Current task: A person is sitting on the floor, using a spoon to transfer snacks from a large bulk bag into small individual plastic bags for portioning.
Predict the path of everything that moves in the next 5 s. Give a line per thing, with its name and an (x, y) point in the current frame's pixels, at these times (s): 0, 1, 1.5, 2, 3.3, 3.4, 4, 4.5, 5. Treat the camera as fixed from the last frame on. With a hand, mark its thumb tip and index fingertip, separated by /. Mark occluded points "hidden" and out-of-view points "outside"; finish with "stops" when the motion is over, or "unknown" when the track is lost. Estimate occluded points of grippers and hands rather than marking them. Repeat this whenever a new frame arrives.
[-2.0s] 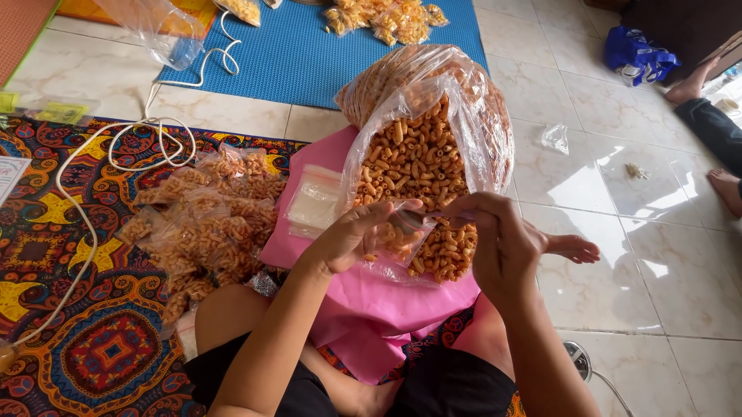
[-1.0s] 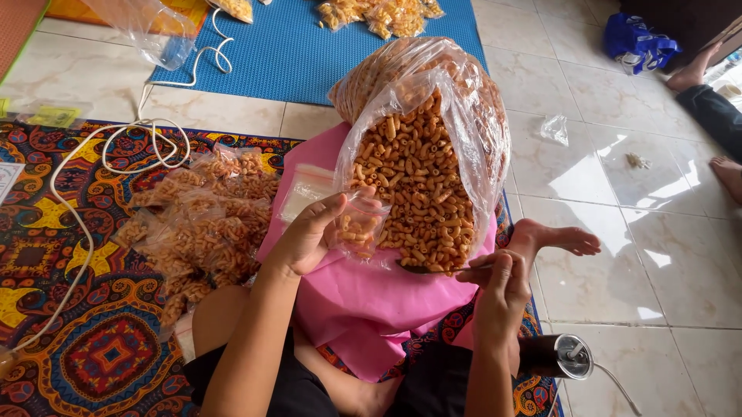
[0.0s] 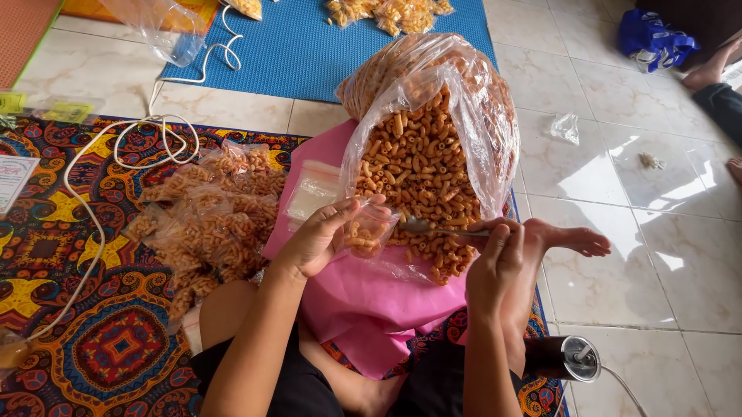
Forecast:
metal spoon: (448, 231) (449, 205) (448, 206) (423, 262) (434, 211) (443, 213) (440, 233) (446, 240) (483, 286)
small clear zip bag: (369, 231) (397, 232) (400, 232) (366, 212) (395, 259) stops
left hand: (359, 201)/(379, 196) (387, 205)/(404, 202) (395, 202)/(414, 201) (347, 181)/(371, 171) (379, 235)/(394, 235) (385, 230)/(400, 234) (387, 239)/(404, 239) (386, 243)/(398, 250) (383, 235)/(404, 238)
right hand: (508, 228)/(485, 226) (516, 190)/(493, 177) (517, 203)/(490, 193) (487, 245)/(464, 249) (498, 220)/(482, 216) (510, 218)/(492, 216) (479, 210)/(451, 213) (502, 220)/(476, 216) (560, 256)/(537, 251)

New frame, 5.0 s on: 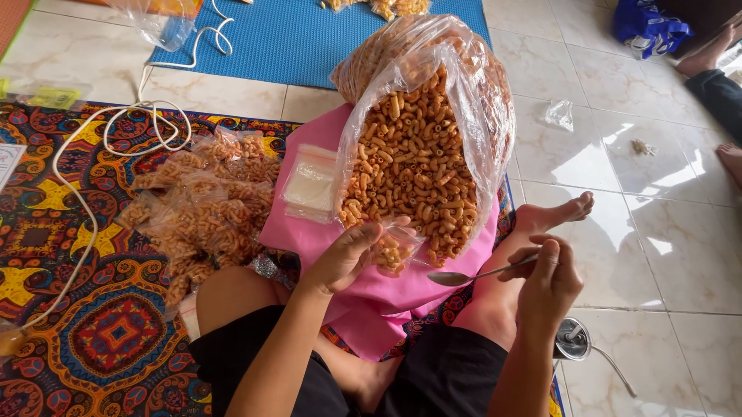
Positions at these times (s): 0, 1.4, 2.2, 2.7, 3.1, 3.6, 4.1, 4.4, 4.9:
metal spoon: (481, 275) (447, 210) (427, 209) (422, 207) (422, 201) (438, 207) (431, 203) (460, 211) (429, 228)
left hand: (381, 224)/(402, 227) (371, 226)/(386, 235) (373, 228)/(400, 220) (375, 228)/(402, 221) (374, 231)/(396, 227) (380, 227)/(403, 230) (376, 232)/(398, 224) (377, 230)/(396, 225) (375, 236)/(388, 236)
right hand: (558, 244)/(535, 240) (531, 189)/(506, 191) (488, 212)/(471, 214) (482, 210)/(467, 211) (477, 207)/(465, 209) (502, 214)/(485, 215) (489, 215)/(473, 215) (544, 215)/(523, 210) (485, 209)/(460, 207)

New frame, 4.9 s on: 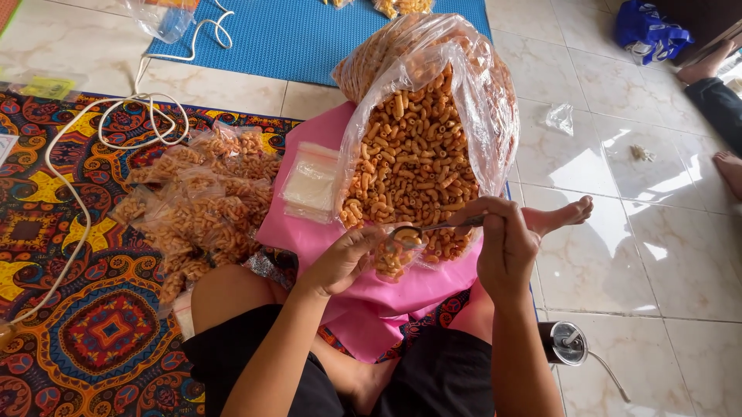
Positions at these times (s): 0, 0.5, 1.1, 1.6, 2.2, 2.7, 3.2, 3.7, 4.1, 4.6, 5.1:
metal spoon: (436, 228) (464, 220) (452, 226) (453, 231) (450, 238) (446, 242) (437, 250) (443, 247) (434, 248) (489, 308) (454, 292)
small clear zip bag: (394, 256) (396, 253) (392, 257) (388, 261) (388, 267) (391, 271) (391, 276) (387, 278) (387, 279) (397, 260) (403, 276)
left hand: (376, 234)/(389, 234) (377, 236)/(390, 237) (392, 253)/(395, 248) (396, 264)/(389, 258) (390, 261)/(395, 262) (394, 265)/(398, 261) (397, 271)/(406, 266) (396, 266)/(399, 268) (394, 270)/(403, 260) (397, 258)/(411, 248) (408, 274)/(417, 258)
right hand: (493, 211)/(467, 208) (541, 229)/(512, 215) (513, 227)/(490, 217) (530, 222)/(502, 218) (518, 233)/(504, 217) (509, 234)/(495, 224) (488, 244)/(473, 232) (504, 240)/(487, 228) (490, 243)/(472, 235) (497, 259)/(482, 247) (423, 277)/(421, 268)

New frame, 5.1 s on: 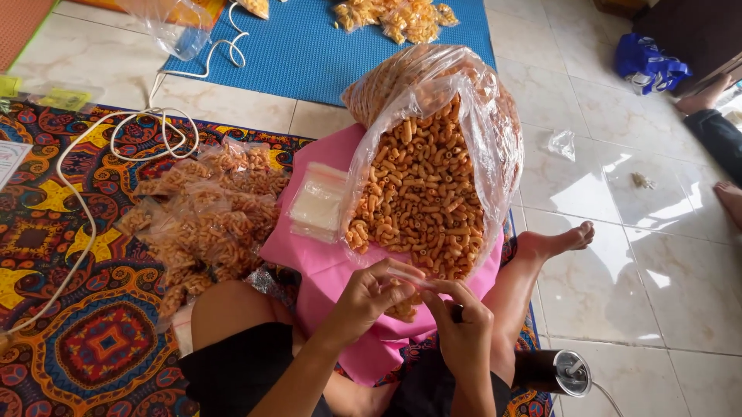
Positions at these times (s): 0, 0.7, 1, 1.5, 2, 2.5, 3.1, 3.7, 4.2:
metal spoon: (457, 313) (455, 320) (457, 326) (455, 335) (490, 334) (478, 357) (472, 376) (480, 383) (447, 325)
small clear zip bag: (406, 295) (402, 299) (401, 303) (392, 326) (172, 222) hidden hidden hidden hidden
small clear zip bag: hidden hidden hidden hidden hidden (323, 200) (327, 200) (325, 202) (353, 281)
left hand: (411, 293)/(420, 278) (413, 301)/(411, 288) (411, 305)/(410, 296) (376, 319)/(383, 312) (179, 223)/(182, 215) (306, 188)/(297, 169) (312, 179)/(309, 173) (318, 175)/(313, 171) (350, 262)/(353, 262)
right hand: (426, 297)/(424, 288) (420, 304)/(422, 295) (420, 309)/(421, 300) (413, 321)/(413, 318) (469, 324)/(461, 313) (489, 318)/(482, 319) (497, 324)/(474, 334) (495, 328)/(474, 333) (422, 328)/(415, 314)

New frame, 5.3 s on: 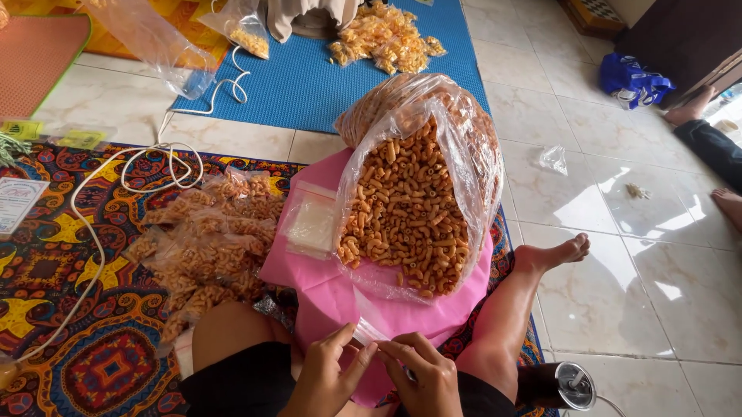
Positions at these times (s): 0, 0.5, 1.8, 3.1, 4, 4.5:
metal spoon: hidden (407, 387) (430, 394) (418, 381) (424, 271) (425, 241)
small clear zip bag: (366, 334) (360, 355) (355, 328) (392, 366) (342, 332) (349, 294)
left hand: (372, 350)/(360, 330) (375, 361)/(362, 362) (353, 360)/(346, 364) (386, 378)/(407, 360) (339, 326)/(357, 307) (347, 283)/(364, 268)
right hand: (387, 357)/(381, 346) (381, 375)/(378, 357) (367, 360)/(367, 348) (395, 393)/(392, 378) (483, 263)/(466, 255) (478, 251)/(464, 253)

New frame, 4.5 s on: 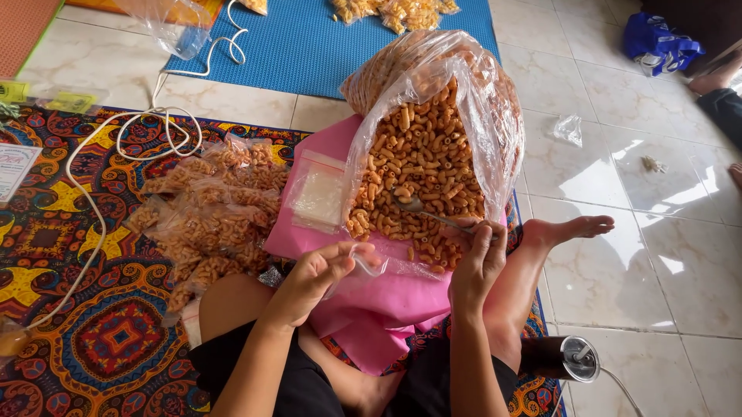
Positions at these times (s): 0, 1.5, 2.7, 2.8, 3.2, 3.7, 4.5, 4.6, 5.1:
metal spoon: (436, 215) (461, 220) (437, 234) (442, 234) (483, 206) (447, 213) (505, 230) (490, 226) (463, 215)
small clear zip bag: (357, 269) (397, 242) (355, 227) (359, 227) (391, 229) (421, 237) (403, 258) (405, 260) (395, 250)
left hand: (356, 258)/(373, 243) (399, 219)/(415, 221) (342, 209)/(356, 203) (346, 211)/(360, 206) (390, 208)/(405, 211) (413, 205)/(425, 223) (395, 238)/(417, 242) (397, 237)/(419, 240) (387, 230)/(405, 226)
right hand: (492, 228)/(477, 229) (539, 217)/(516, 208) (482, 237)/(469, 239) (497, 235)/(481, 234) (575, 203)/(557, 191) (499, 180)/(480, 172) (564, 226)/(549, 225) (545, 233)/(530, 230) (503, 211)/(470, 230)

